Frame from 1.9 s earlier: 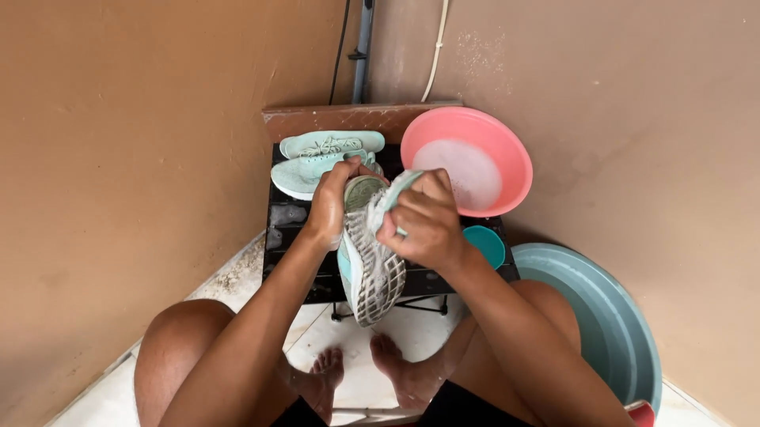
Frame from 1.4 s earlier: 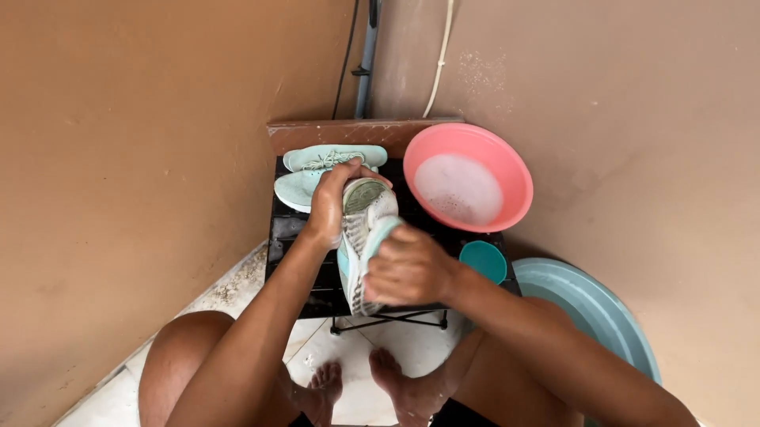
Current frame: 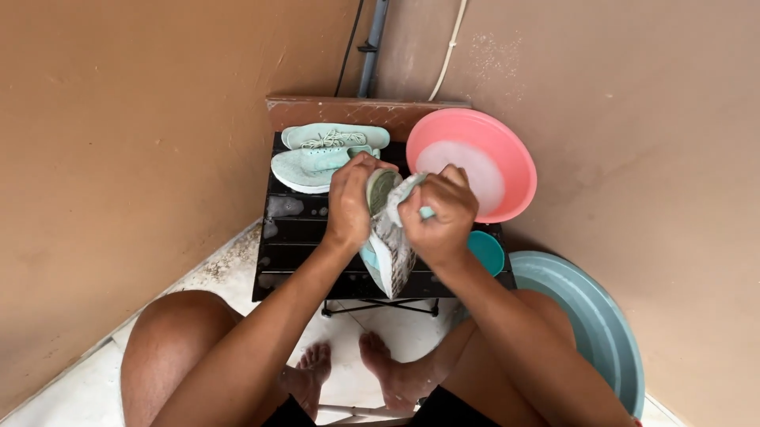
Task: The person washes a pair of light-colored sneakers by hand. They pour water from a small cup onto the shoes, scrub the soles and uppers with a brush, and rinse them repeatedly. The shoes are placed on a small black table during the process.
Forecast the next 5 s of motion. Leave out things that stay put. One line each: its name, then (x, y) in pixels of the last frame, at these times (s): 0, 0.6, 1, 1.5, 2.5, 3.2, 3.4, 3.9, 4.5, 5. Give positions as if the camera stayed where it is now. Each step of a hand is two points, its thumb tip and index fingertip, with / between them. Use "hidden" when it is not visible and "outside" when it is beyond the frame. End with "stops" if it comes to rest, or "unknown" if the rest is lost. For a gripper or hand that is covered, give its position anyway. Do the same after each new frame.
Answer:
mint green sneaker: (387, 236) (394, 234) (372, 218) (383, 229) (378, 242) (371, 256) (370, 253) (380, 247) (389, 234) (381, 230)
mint green scrub brush: (407, 198) (417, 192) (383, 221) (416, 193) (403, 207) (395, 221) (395, 216) (423, 190) (428, 191) (400, 225)
left hand: (372, 164)/(398, 171) (367, 170)/(392, 177) (348, 163)/(373, 162) (351, 165)/(381, 163) (378, 175)/(398, 180) (384, 185)/(405, 195) (379, 180)/(401, 189) (381, 186)/(401, 193) (385, 186)/(401, 191) (370, 183)/(390, 185)
right hand: (415, 186)/(423, 217) (425, 178)/(433, 210) (379, 218)/(394, 248) (422, 183)/(430, 212) (404, 203)/(410, 234) (391, 222)/(403, 255) (389, 215)/(401, 249) (422, 189)/(433, 216) (441, 173)/(448, 212) (395, 231)/(409, 263)

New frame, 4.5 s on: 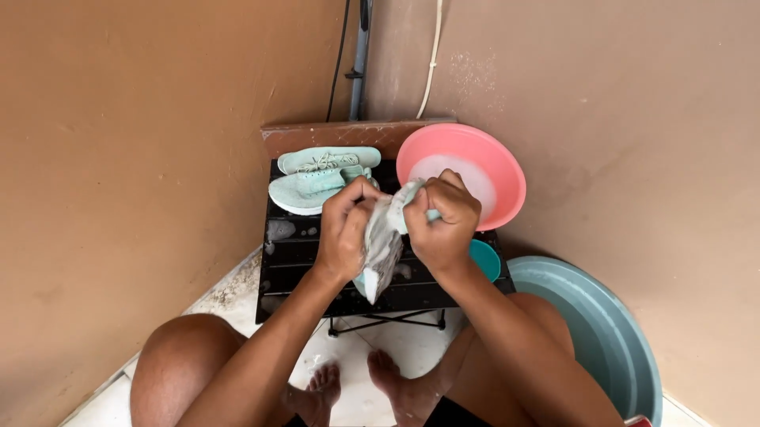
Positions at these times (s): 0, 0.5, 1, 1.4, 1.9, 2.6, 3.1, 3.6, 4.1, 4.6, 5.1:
mint green sneaker: (379, 249) (370, 245) (372, 252) (356, 261) (349, 270) (352, 240) (352, 225) (361, 234) (367, 237) (359, 237) (372, 252)
mint green scrub brush: (411, 205) (385, 239) (389, 219) (388, 222) (375, 243) (369, 234) (366, 240) (383, 223) (392, 217) (380, 230) (396, 213)
left hand: (371, 204)/(388, 208) (356, 202)/(377, 202) (366, 192)/(383, 197) (364, 197)/(382, 204) (367, 202)/(389, 215) (337, 190)/(368, 188) (330, 189)/(357, 181) (339, 195)/(365, 187) (343, 199)/(368, 194) (341, 196)/(368, 190) (354, 199)/(378, 197)
right hand: (421, 188)/(431, 224) (379, 245)/(397, 275) (396, 214)/(397, 242) (385, 222)/(396, 249) (364, 255)/(387, 283) (365, 238)/(378, 265) (361, 237)/(378, 267) (389, 212)/(396, 244) (396, 206)/(404, 232) (379, 233)/(392, 263) (402, 199)/(408, 225)

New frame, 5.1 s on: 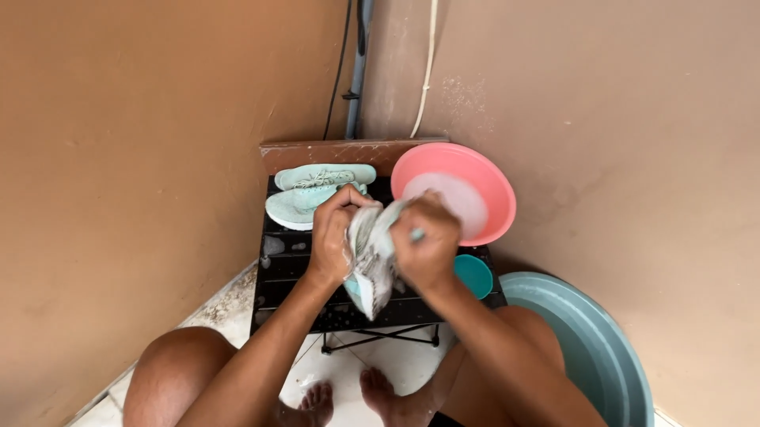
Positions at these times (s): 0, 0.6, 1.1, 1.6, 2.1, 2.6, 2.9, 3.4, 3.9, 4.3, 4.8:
mint green sneaker: (369, 262) (360, 267) (360, 274) (354, 284) (344, 294) (343, 301) (338, 300) (345, 276) (352, 280) (347, 264) (343, 260)
mint green scrub brush: (393, 224) (384, 223) (396, 217) (365, 251) (354, 270) (365, 244) (360, 254) (340, 289) (380, 232) (356, 271) (361, 269)
left hand: (352, 211)/(375, 209) (355, 208)/(376, 213) (360, 213)/(378, 218) (348, 209)/(369, 218) (349, 213)/(367, 229) (359, 227)/(367, 235) (361, 223)/(369, 234) (362, 216)/(365, 218) (357, 200)/(375, 217) (351, 200)/(374, 208) (344, 199)/(368, 206)
right hand: (399, 211)/(405, 235) (388, 210)/(396, 236) (400, 204)/(414, 232) (354, 262)/(381, 288) (382, 225)/(399, 246) (364, 269)/(380, 285) (357, 285)/(384, 300) (323, 335)/(349, 336) (370, 256)/(389, 273) (379, 261)/(394, 275) (353, 299)/(369, 310)

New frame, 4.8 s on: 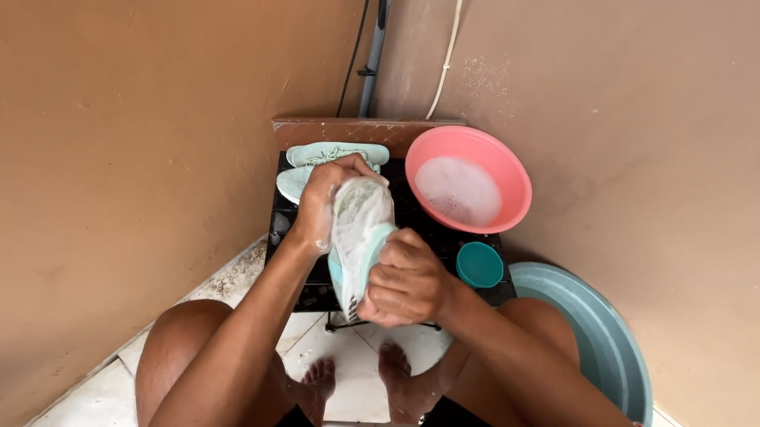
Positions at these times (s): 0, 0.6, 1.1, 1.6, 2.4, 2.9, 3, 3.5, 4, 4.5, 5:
mint green sneaker: (359, 243) (351, 220) (351, 225) (359, 230) (367, 237) (366, 241) (366, 238) (373, 245) (370, 245) (376, 244) (382, 234)
mint green scrub brush: (378, 253) (396, 224) (376, 220) (379, 229) (386, 233) (383, 228) (383, 233) (397, 225) (387, 223) (395, 215) (416, 199)
left hand: (363, 180)/(387, 189) (336, 170)/(350, 182) (343, 172)/(363, 174) (356, 186)/(370, 184) (358, 192)/(365, 201) (360, 195)/(371, 201) (357, 191)/(368, 198) (367, 203)/(378, 210) (359, 202)/(377, 206) (367, 206)/(390, 204) (399, 252)/(397, 186)
right hand: (368, 283)/(383, 295) (402, 198)/(404, 221) (374, 203)/(376, 225) (376, 218)/(379, 243) (400, 220)/(395, 244) (403, 211)/(398, 237) (402, 219)/(391, 243) (420, 205)/(410, 230) (402, 202)/(392, 227) (412, 194)/(409, 222) (431, 178)/(433, 210)

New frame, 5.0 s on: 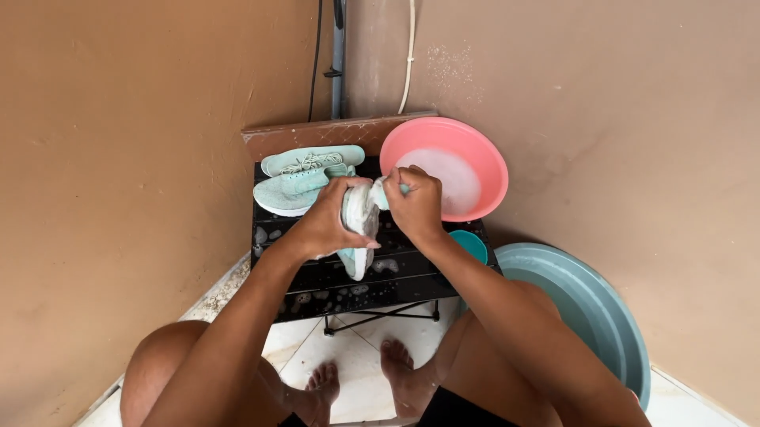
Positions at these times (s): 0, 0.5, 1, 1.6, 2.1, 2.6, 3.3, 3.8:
mint green sneaker: (357, 231) (353, 234) (360, 230) (361, 233) (344, 235) (340, 237) stops
mint green scrub brush: (385, 192) (371, 205) (387, 187) (386, 189) (372, 214) (354, 226) (351, 219) (353, 244)
left hand: (375, 247)/(366, 182) (370, 231)/(376, 186) (376, 230)/(378, 189) (379, 243)/(379, 187) (362, 198)/(364, 177) (327, 187)/(342, 194) (328, 183)/(340, 191) (325, 184)/(337, 190)
right hand: (397, 169)/(403, 201) (367, 200)/(374, 218) (391, 170)/(400, 192) (391, 172)/(402, 193) (389, 193)/(380, 228) (359, 209)/(359, 241) (355, 207)/(348, 231) (353, 235)/(356, 256)

